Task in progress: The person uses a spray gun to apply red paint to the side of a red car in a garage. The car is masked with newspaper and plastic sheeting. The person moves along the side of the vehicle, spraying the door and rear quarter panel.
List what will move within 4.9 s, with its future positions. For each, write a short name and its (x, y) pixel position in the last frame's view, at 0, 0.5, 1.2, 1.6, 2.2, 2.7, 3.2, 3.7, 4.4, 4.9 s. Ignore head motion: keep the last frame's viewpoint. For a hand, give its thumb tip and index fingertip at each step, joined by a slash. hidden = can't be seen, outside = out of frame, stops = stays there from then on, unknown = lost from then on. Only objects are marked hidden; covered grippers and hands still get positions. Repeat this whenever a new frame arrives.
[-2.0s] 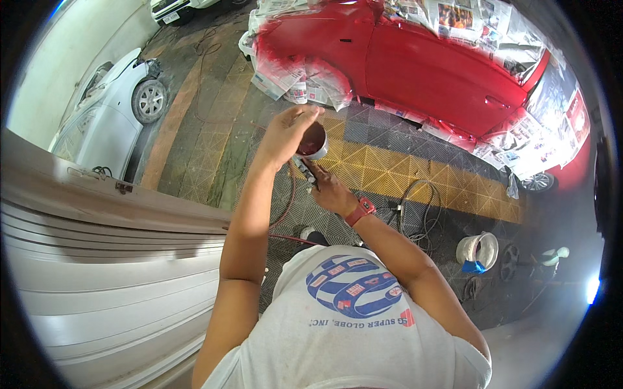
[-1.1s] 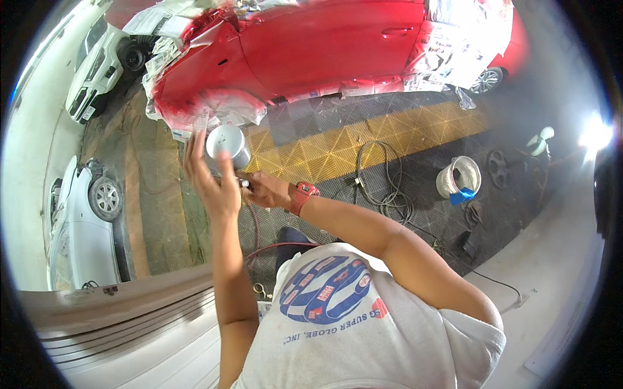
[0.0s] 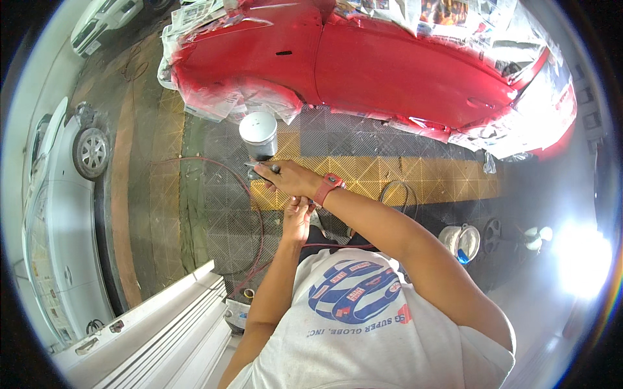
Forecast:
metal spray gun with paint cup: (261, 156) (317, 139) (376, 117) (449, 123) (348, 141) (347, 130) (312, 121) (344, 129) (334, 121) (402, 138)
round white paint cup lid: (258, 126) (319, 109) (387, 85) (474, 116) (364, 141) (361, 130) (327, 117) (357, 130) (349, 119) (418, 143)
red air hose: (316, 245) (351, 240) (377, 239) (345, 271) (280, 187) (290, 170) (285, 171) (288, 163) (289, 164) (326, 158)
left hand: (303, 199)/(304, 192) (350, 185)/(351, 179) (392, 206)/(393, 207) (341, 270)/(331, 278) (289, 184)/(283, 181) (302, 168)/(297, 169) (298, 167)/(292, 169) (299, 160)/(293, 161) (298, 160)/(293, 163) (332, 159)/(328, 158)
right hand: (254, 168)/(257, 172) (315, 147)/(311, 163) (380, 117)/(366, 134) (455, 123)/(441, 126) (346, 143)/(339, 147) (344, 133)/(342, 135) (312, 126)/(313, 122) (339, 128)/(336, 129) (331, 126)/(326, 130) (402, 141)/(394, 143)

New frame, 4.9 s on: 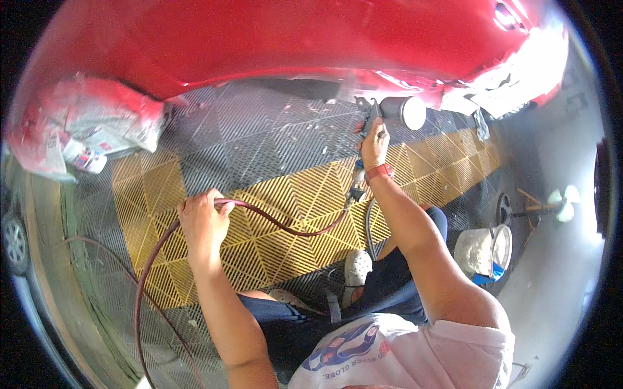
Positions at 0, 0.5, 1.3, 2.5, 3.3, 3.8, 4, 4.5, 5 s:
metal spray gun with paint cup: (378, 110) (454, 117) (402, 106) (242, 102) (446, 116) (483, 119) (465, 111) (332, 107) (190, 112)
round white paint cup lid: (414, 113) (479, 122) (435, 113) (272, 82) (476, 120) (509, 128) (494, 118) (383, 97) (214, 82)
red air hose: (219, 202) (300, 173) (230, 180) (166, 227) (328, 180) (323, 171) (297, 176) (195, 219) (141, 253)
left hand: (228, 204)/(219, 203) (303, 176)/(294, 171) (241, 181)/(225, 179) (173, 226)/(165, 225) (330, 180)/(326, 175) (323, 173)/(315, 168) (302, 176)/(290, 172) (193, 202)/(175, 209) (128, 238)/(122, 248)
right hand: (379, 116)/(362, 125) (460, 115)/(443, 114) (404, 110)/(383, 121) (232, 122)/(236, 117) (451, 117)/(436, 121) (488, 114)/(475, 109) (473, 108)/(454, 104) (337, 108)/(323, 120) (181, 125)/(186, 131)

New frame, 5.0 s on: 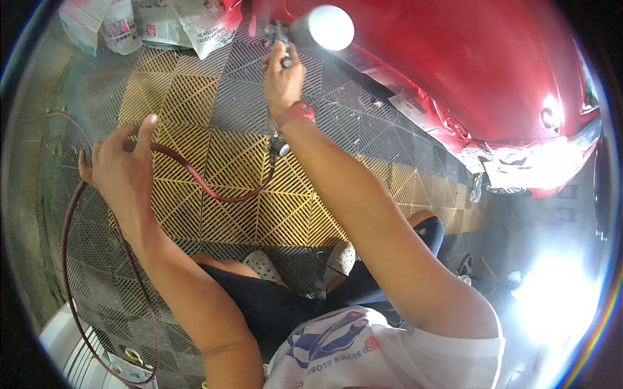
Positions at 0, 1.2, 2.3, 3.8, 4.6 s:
metal spray gun with paint cup: (290, 37) (484, 168) (424, 89) (480, 147) (515, 180)
round white paint cup lid: (331, 27) (505, 182) (466, 101) (505, 161) (531, 197)
red air hose: (156, 148) (372, 161) (236, 129) (358, 148) (380, 141)
left hand: (154, 120)/(132, 132) (381, 168)/(370, 158) (251, 102)/(215, 109) (368, 156)/(354, 144) (387, 148)/(376, 137)
right hand: (277, 42)/(270, 51) (487, 170)/(473, 167) (427, 94)/(402, 102) (482, 151)/(465, 151) (520, 177)/(508, 168)

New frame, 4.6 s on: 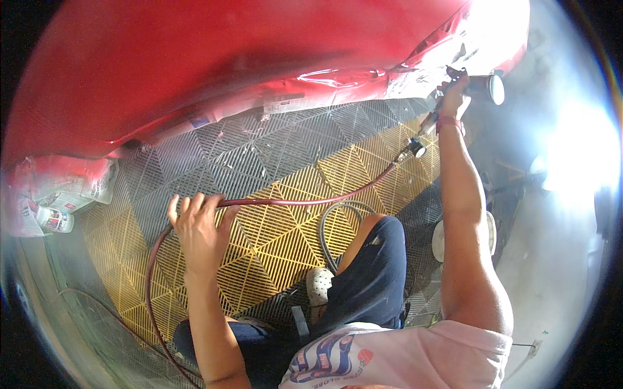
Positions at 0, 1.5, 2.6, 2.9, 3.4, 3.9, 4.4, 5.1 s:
metal spray gun with paint cup: (464, 83) (70, 153) (441, 85) (469, 81) (335, 68) (86, 143) (43, 158) (383, 63)
round white paint cup lid: (496, 89) (67, 112) (478, 87) (503, 89) (402, 50) (94, 93) (44, 111) (448, 55)
red air hose: (224, 203) (104, 302) (249, 213) (221, 207) (145, 246) (103, 316) (102, 324) (195, 217)
left hand: (234, 205)/(220, 201) (84, 288)/(89, 297) (259, 209)/(242, 213) (231, 203)/(215, 209) (139, 226)/(132, 244) (80, 305)/(91, 311) (77, 316)/(90, 320) (208, 214)/(193, 216)
right hand: (467, 75)/(446, 75) (64, 174)/(74, 156) (443, 85)/(425, 88) (471, 74)/(451, 71) (343, 69)/(318, 89) (80, 160)/(93, 160) (36, 177)/(48, 168) (391, 69)/(365, 83)

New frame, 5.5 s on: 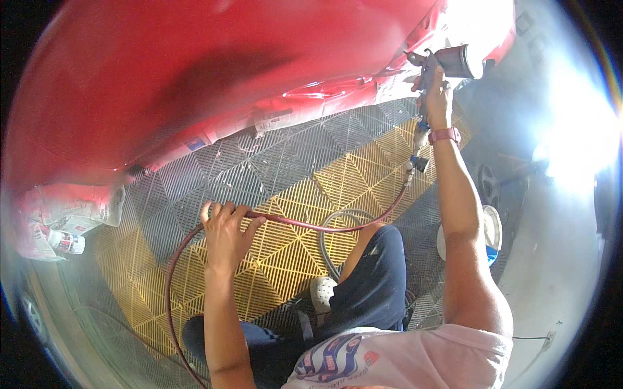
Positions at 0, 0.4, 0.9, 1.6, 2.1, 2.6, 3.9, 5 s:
metal spray gun with paint cup: (432, 64) (465, 63) (320, 55) (45, 193) (59, 158) (342, 38) (401, 17) hidden
round white paint cup lid: (473, 61) (500, 61) (393, 25) (37, 158) (49, 106) (414, 9) (462, 8) hidden
red air hose: (251, 214) (234, 215) (160, 257) (116, 344) (110, 321) (183, 285) (181, 328) outside
left hand: (261, 219)/(247, 213) (244, 221)/(229, 214) (153, 243)/(149, 255) (94, 336)/(103, 340) (91, 309)/(101, 317) (185, 273)/(160, 282) (192, 333)/(168, 326) outside
right hand: (438, 66)/(418, 70) (467, 51)/(449, 55) (328, 55)/(307, 77) (40, 208)/(49, 190) (51, 172)/(65, 170) (347, 41)/(331, 65) (410, 16)/(382, 33) unknown

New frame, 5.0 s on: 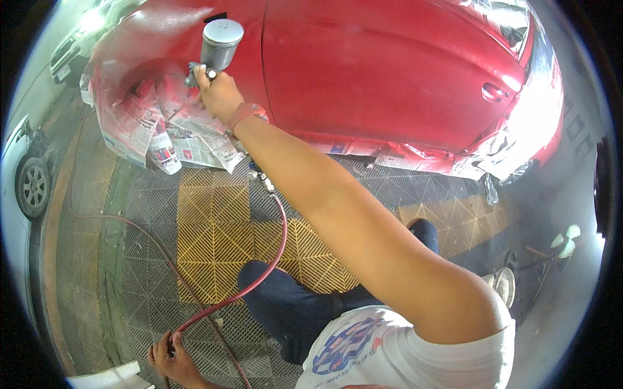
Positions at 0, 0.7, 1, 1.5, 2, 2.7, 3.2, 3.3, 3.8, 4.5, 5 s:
metal spray gun with paint cup: (208, 68) (454, 107) (492, 125) (521, 134) (503, 114) (323, 54) (214, 49) (252, 43) (462, 89) (522, 127) (514, 139)
round white paint cup lid: (224, 31) (485, 95) (516, 119) (540, 135) (527, 116) (354, 27) (237, 9) (272, 4) (492, 82) (541, 129) (530, 157)
red air hose: (187, 325) (313, 259) (377, 237) (421, 222) (367, 234) (208, 305) (193, 320) (204, 311) (318, 262) (428, 217) (398, 199)
left hand: (177, 334)/(169, 334) (320, 265)/(303, 256) (385, 244)/(370, 237) (424, 227)/(417, 218) (367, 239)/(361, 228) (206, 308)/(196, 307) (188, 327)/(179, 323) (197, 319)/(188, 316) (320, 265)/(308, 258) (428, 224)/(427, 214) (400, 204)/(390, 197)
right hand: (196, 73)/(198, 82) (453, 106)/(443, 113) (493, 124)/(482, 130) (525, 131)/(512, 134) (507, 114)/(493, 117) (313, 54)/(307, 65) (211, 51)/(210, 67) (242, 45)/(241, 59) (460, 90)/(449, 99) (525, 127)/(514, 129) (517, 140)/(504, 133)

